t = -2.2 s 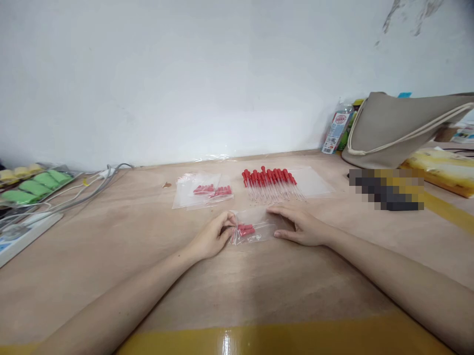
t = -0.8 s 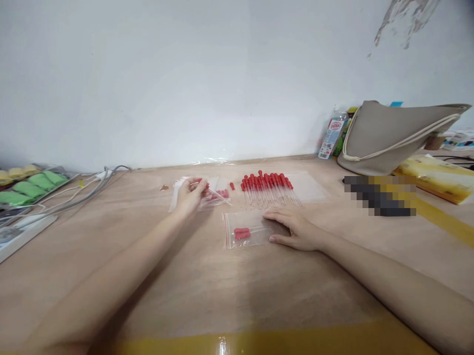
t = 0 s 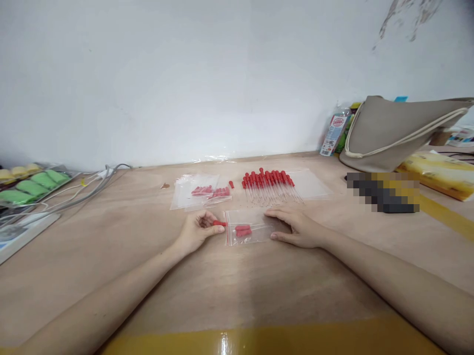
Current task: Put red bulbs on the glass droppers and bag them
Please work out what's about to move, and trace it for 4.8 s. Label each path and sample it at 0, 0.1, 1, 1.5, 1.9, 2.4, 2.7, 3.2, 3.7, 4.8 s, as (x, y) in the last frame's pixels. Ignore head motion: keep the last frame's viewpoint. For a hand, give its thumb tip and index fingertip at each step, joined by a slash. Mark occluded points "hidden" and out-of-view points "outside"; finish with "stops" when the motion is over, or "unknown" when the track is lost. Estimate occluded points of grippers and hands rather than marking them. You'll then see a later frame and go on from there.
glass dropper with red bulb: (232, 225) (234, 225) (252, 223) (253, 222) (253, 222) (253, 222) (253, 222) (253, 222) hidden hidden
glass dropper with red bulb: (234, 190) (234, 190) (234, 190) (233, 189) (218, 192) (207, 209) (222, 215) (241, 220) hidden (252, 220)
left hand: (225, 227)/(217, 224) (226, 229)/(220, 225) (229, 221)/(229, 218) (238, 185)/(231, 184) (215, 174)/(212, 172) (200, 202)/(194, 201) (214, 211)/(207, 210) (228, 222)/(224, 217) unknown

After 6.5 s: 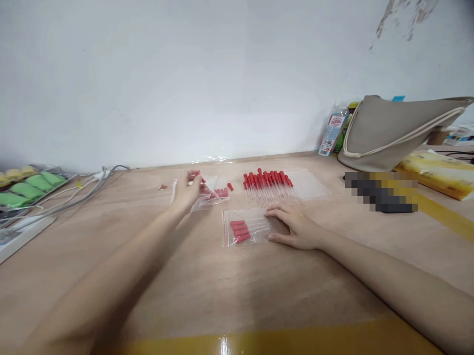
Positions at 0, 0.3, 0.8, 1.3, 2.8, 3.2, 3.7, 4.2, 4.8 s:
clear zip bag with red-bulb droppers: (250, 227) (250, 227) (250, 227) (250, 227) (248, 231) (227, 205) (203, 193) (199, 193) (199, 193)
clear zip bag: hidden hidden hidden hidden hidden hidden (306, 186) (253, 232) (250, 241)
glass dropper with red bulb: (210, 189) (201, 211) (223, 215) (241, 218) (244, 221) hidden hidden hidden hidden
left hand: (202, 177)/(201, 172) (188, 203)/(186, 200) (214, 212)/(209, 211) (228, 220)/(221, 215) (237, 229)/(227, 221) (215, 204)/(201, 202) (202, 188)/(190, 185) (220, 217)/(221, 215) (227, 263)/(239, 258)
right hand: (272, 239)/(264, 217) (272, 238)/(265, 217) (272, 239)/(265, 217) (272, 239)/(265, 216) (273, 240)/(264, 218) (304, 190)/(303, 189) (307, 186)/(311, 187) (277, 218)/(267, 220) (264, 255)/(250, 231)

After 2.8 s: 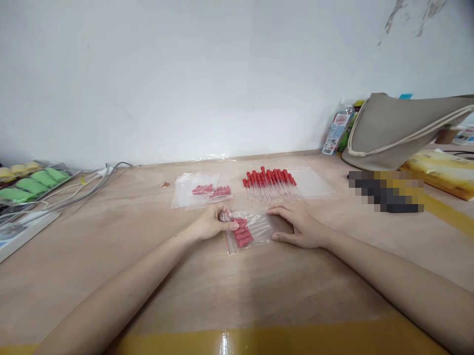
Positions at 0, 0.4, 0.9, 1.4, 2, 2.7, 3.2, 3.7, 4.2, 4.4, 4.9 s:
clear zip bag with red-bulb droppers: (251, 229) (230, 202) (206, 191) stops
clear zip bag: hidden hidden (309, 185) (257, 230) (253, 238) (256, 233) (258, 229) stops
glass dropper with red bulb: hidden hidden hidden hidden hidden (248, 190) (248, 189) (233, 197) (213, 207) (216, 215) (240, 227)
left hand: (240, 226)/(230, 219) (218, 201)/(205, 199) (204, 185)/(193, 182) (223, 214)/(224, 213) (230, 260)/(242, 255) (239, 252)/(247, 250) (246, 187)/(244, 181) unknown
right hand: (276, 238)/(267, 216) (307, 189)/(306, 187) (310, 185)/(314, 186) (280, 217)/(271, 218) (267, 252)/(252, 229) (272, 235)/(264, 209) (271, 236)/(264, 212) stops

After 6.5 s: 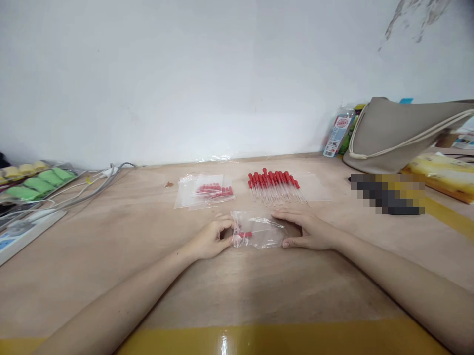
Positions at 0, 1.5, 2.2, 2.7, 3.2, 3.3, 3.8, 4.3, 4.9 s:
glass dropper with red bulb: hidden (251, 186) (205, 213) (233, 226) (248, 227) (251, 229) (253, 229) (256, 231) (256, 231)
left hand: (241, 236)/(241, 236) (254, 167)/(252, 166) (194, 202)/(187, 202) (225, 229)/(217, 224) (235, 228)/(233, 223) (237, 229)/(235, 224) (237, 227)/(232, 226) (240, 231)/(235, 233) (246, 198)/(243, 194)
right hand: (286, 247)/(272, 216) (279, 239)/(267, 218) stops

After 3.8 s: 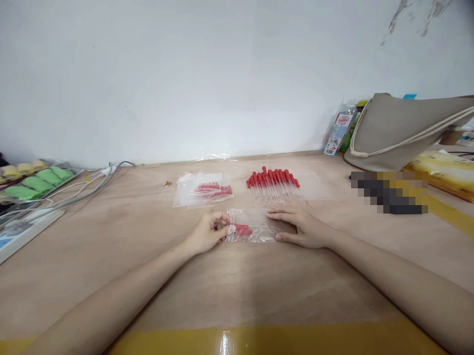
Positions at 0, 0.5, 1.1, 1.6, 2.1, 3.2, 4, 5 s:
glass dropper with red bulb: hidden hidden (251, 190) (241, 190) (199, 207) (249, 227) (255, 226) (255, 226)
glass dropper with red bulb: hidden hidden hidden hidden hidden (253, 188) (254, 187) (196, 208)
left hand: (235, 227)/(231, 226) (238, 231)/(234, 233) (244, 197)/(242, 193) (244, 187)/(241, 176) (197, 203)/(188, 191) (235, 229)/(235, 225) (259, 186)/(251, 175) (194, 201)/(185, 196)

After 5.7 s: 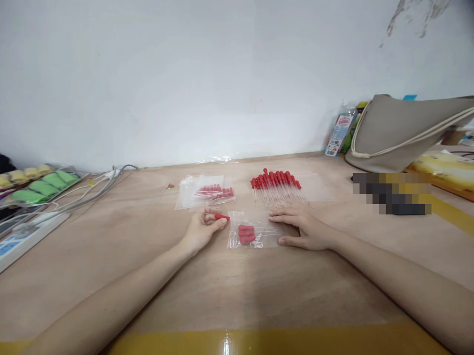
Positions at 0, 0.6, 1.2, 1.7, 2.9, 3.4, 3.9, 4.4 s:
glass dropper with red bulb: (234, 220) (240, 221) (243, 222) (251, 223) (254, 220) stops
glass dropper with red bulb: hidden hidden hidden hidden hidden (255, 188) (210, 195) (220, 210)
left hand: (228, 220)/(218, 212) (229, 221)/(224, 213) (232, 224)/(232, 220) (240, 224)/(238, 214) (238, 202)/(238, 200) (255, 191)/(249, 178) (213, 191)/(200, 177) (221, 206)/(206, 201)

